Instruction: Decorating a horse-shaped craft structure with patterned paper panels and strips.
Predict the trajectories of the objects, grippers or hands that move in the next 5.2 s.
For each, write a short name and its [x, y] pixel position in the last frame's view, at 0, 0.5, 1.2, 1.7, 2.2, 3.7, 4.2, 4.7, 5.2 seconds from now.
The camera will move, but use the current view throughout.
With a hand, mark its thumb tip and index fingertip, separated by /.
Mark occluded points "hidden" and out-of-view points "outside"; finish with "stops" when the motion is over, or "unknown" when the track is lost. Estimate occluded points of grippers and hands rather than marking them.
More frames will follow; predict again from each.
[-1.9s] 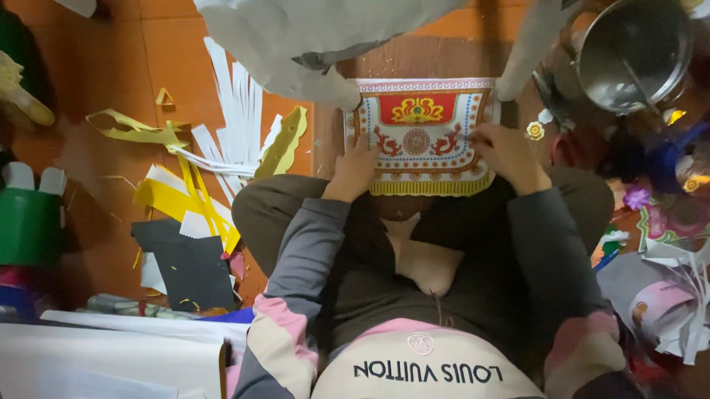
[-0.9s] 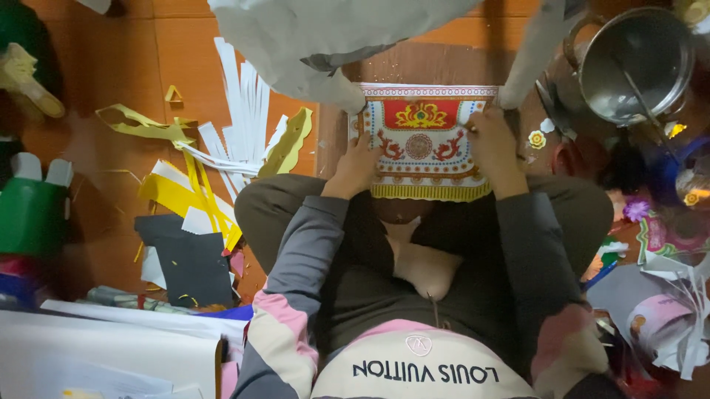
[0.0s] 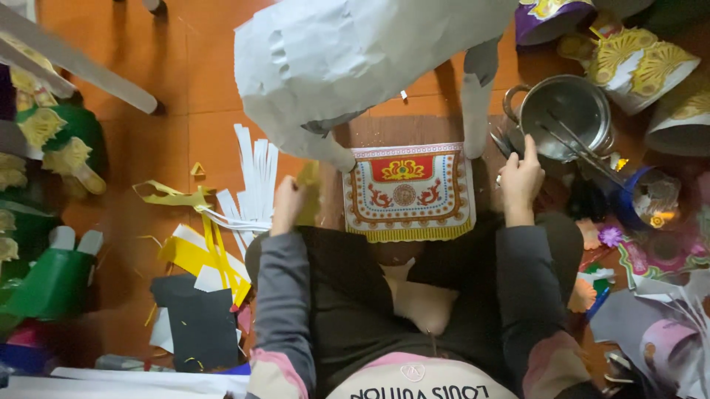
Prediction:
red and white patterned panel with yellow fringe: [407, 193] [407, 193] [407, 193] [407, 193] [407, 193] [403, 193] [396, 201] [405, 230] [376, 153]
yellow scalloped paper cutout: [308, 191] [354, 186] [369, 179] [397, 177] [404, 174] [378, 109] stops
left hand: [301, 189]/[301, 187] [355, 182]/[351, 171] [382, 195]/[367, 188] [306, 195]/[300, 193] [409, 186]/[412, 163] [377, 217]/[378, 209] [380, 199]/[379, 180] [367, 191]/[362, 178] [273, 147]/[274, 149]
right hand: [518, 153]/[527, 137] [373, 211]/[377, 203] [375, 212]/[383, 211] [403, 197]/[410, 197] [412, 197]/[419, 202] [461, 173]/[464, 186] [419, 221]/[409, 212] [421, 199]/[417, 188] [481, 81]/[481, 96]

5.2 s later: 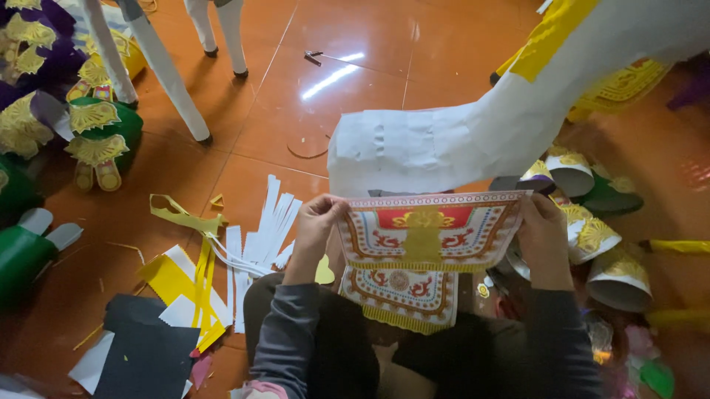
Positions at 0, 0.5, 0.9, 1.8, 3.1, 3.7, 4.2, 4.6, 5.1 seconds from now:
white paper horse: [433, 150] [433, 150] [433, 150] [433, 150] [433, 150] [412, 137] [410, 144] [401, 146] [392, 146]
red and white patterned panel with yellow fringe: [428, 231] [431, 205] [430, 199] [431, 199] [431, 199] [427, 198] [422, 198] [410, 198] [426, 191]
left hand: [348, 202]/[348, 204] [353, 178]/[344, 184] [353, 174]/[344, 180] [456, 163]/[435, 122] [349, 168]/[329, 134] [343, 165]/[330, 137] [340, 171]/[325, 140] [325, 170]/[320, 141] [298, 174]/[295, 166]
right hand: [517, 203]/[517, 212] [523, 177]/[530, 184] [518, 164]/[524, 177] [525, 166]/[535, 168] [461, 177]/[462, 167] [421, 143]/[415, 116] [350, 105]/[363, 96] [354, 114]/[353, 114] [351, 151]/[344, 130]

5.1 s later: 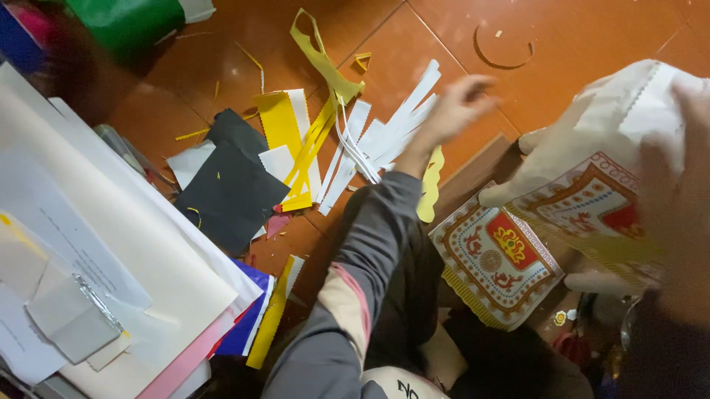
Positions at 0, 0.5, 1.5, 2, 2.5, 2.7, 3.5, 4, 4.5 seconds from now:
white paper horse: [643, 139] [694, 157] [694, 157] [694, 157] [694, 157] [694, 157] [694, 157] [694, 157] [698, 179]
thin dark glue stick: hidden hidden [644, 333] [582, 298] [523, 316] [513, 309] [577, 356] [633, 333] [633, 333]
white paper strip: [355, 153] [366, 160] [382, 140] [410, 224] outside outside [594, 352] [566, 188] [534, 161]
left hand: [496, 103]/[493, 86] [362, 112]/[363, 93] [347, 92]/[346, 88] [341, 171]/[336, 145] [559, 356]/[590, 347] [579, 373]/[597, 352] [548, 304]/[572, 291] [500, 146]/[509, 117] [501, 153]/[508, 142]
right hand: [642, 146]/[662, 105] [585, 337]/[585, 325] [639, 388]/[649, 370] [586, 326]/[581, 318] outside/[551, 396] outside/[541, 394] outside/[601, 385] [607, 336]/[610, 319] [502, 188]/[502, 204]

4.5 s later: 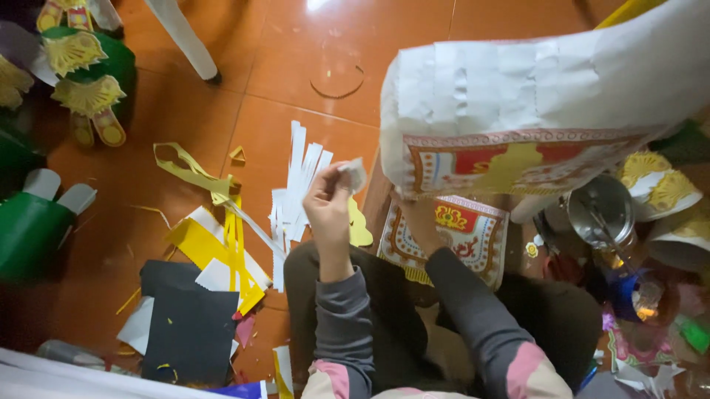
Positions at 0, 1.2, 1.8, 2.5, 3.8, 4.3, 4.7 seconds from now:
white paper horse: [510, 98] [613, 156] [618, 157] [514, 128] [494, 121] stops
white paper strip: [352, 175] [567, 184] [566, 189] hidden hidden hidden hidden
left hand: [347, 175]/[344, 164] [603, 269]/[594, 192] [590, 263]/[604, 197] [405, 223]/[395, 204] [414, 256]/[404, 251] [417, 258]/[410, 250] [422, 259]/[414, 251]
right hand: [393, 188]/[403, 199] [467, 251]/[473, 247] [466, 273]/[478, 274] [430, 243]/[432, 236] [626, 386]/[624, 381] [621, 360]/[626, 358] [645, 374]/[642, 372]

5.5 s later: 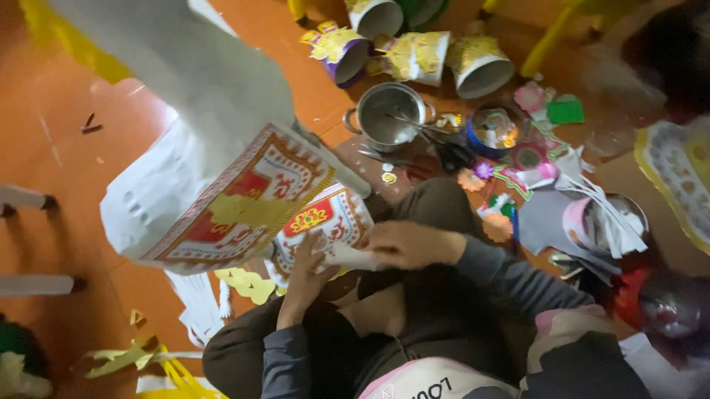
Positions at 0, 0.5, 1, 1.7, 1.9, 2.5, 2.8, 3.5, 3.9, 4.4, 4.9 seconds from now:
thin dark glue stick: [416, 123] [399, 116] [383, 150] [317, 221] [315, 221] [335, 255] [363, 237] [345, 211] [322, 221] [308, 228] [333, 217]
pink and green paper saddle ornament: [349, 256] [318, 249] [315, 248] [320, 244] [318, 246] stops
left hand: [342, 269]/[328, 243] [312, 253]/[308, 250] [308, 254]/[283, 240] [310, 258]/[302, 243] [307, 262]/[300, 247] [297, 261]/[298, 246] [295, 260]/[298, 250] [344, 281]/[338, 270] [342, 282]/[339, 270] [344, 289]/[342, 273] [346, 290]/[343, 276]
right hand: [373, 252]/[379, 251] [413, 122]/[416, 124] [396, 169]/[394, 159] [336, 227]/[330, 224] [331, 224]/[319, 222] [350, 240]/[346, 238] [377, 219]/[373, 219] [347, 216]/[341, 214] [347, 224]/[340, 224] [328, 233]/[314, 228] [339, 234]/[339, 220]

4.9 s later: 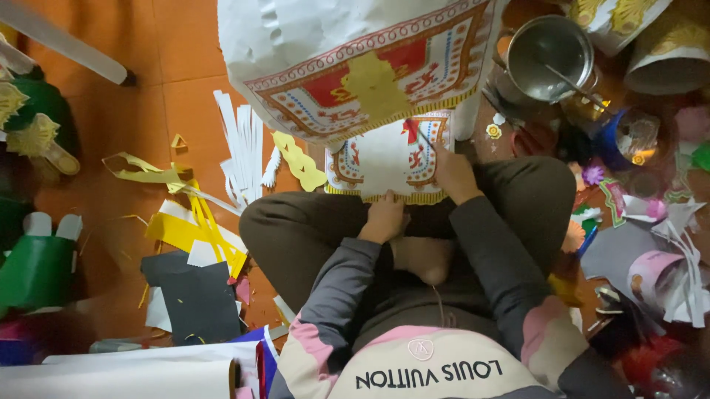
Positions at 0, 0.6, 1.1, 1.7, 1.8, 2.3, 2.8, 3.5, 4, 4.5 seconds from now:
thin dark glue stick: [428, 142] [417, 141] [402, 142] [562, 85] [559, 72] [575, 121] hidden hidden hidden hidden
pink and green paper saddle ornament: [384, 161] [383, 159] [383, 159] [381, 150] [381, 146] [396, 180] outside [325, 2] [322, 4] [327, 24]
left hand: [398, 218]/[400, 204] [400, 215]/[400, 204] [401, 218]/[401, 207] [384, 181]/[387, 176] [385, 179]/[387, 176] [363, 182]/[348, 159] outside [317, 24]/outside [331, 81]/outside [332, 87]/outside
right hand: [426, 162]/[431, 148] [433, 162]/[431, 163] [423, 174]/[417, 160] [578, 112]/[579, 99] [552, 112]/[551, 99] [403, 176]/[395, 167] outside outside outside outside

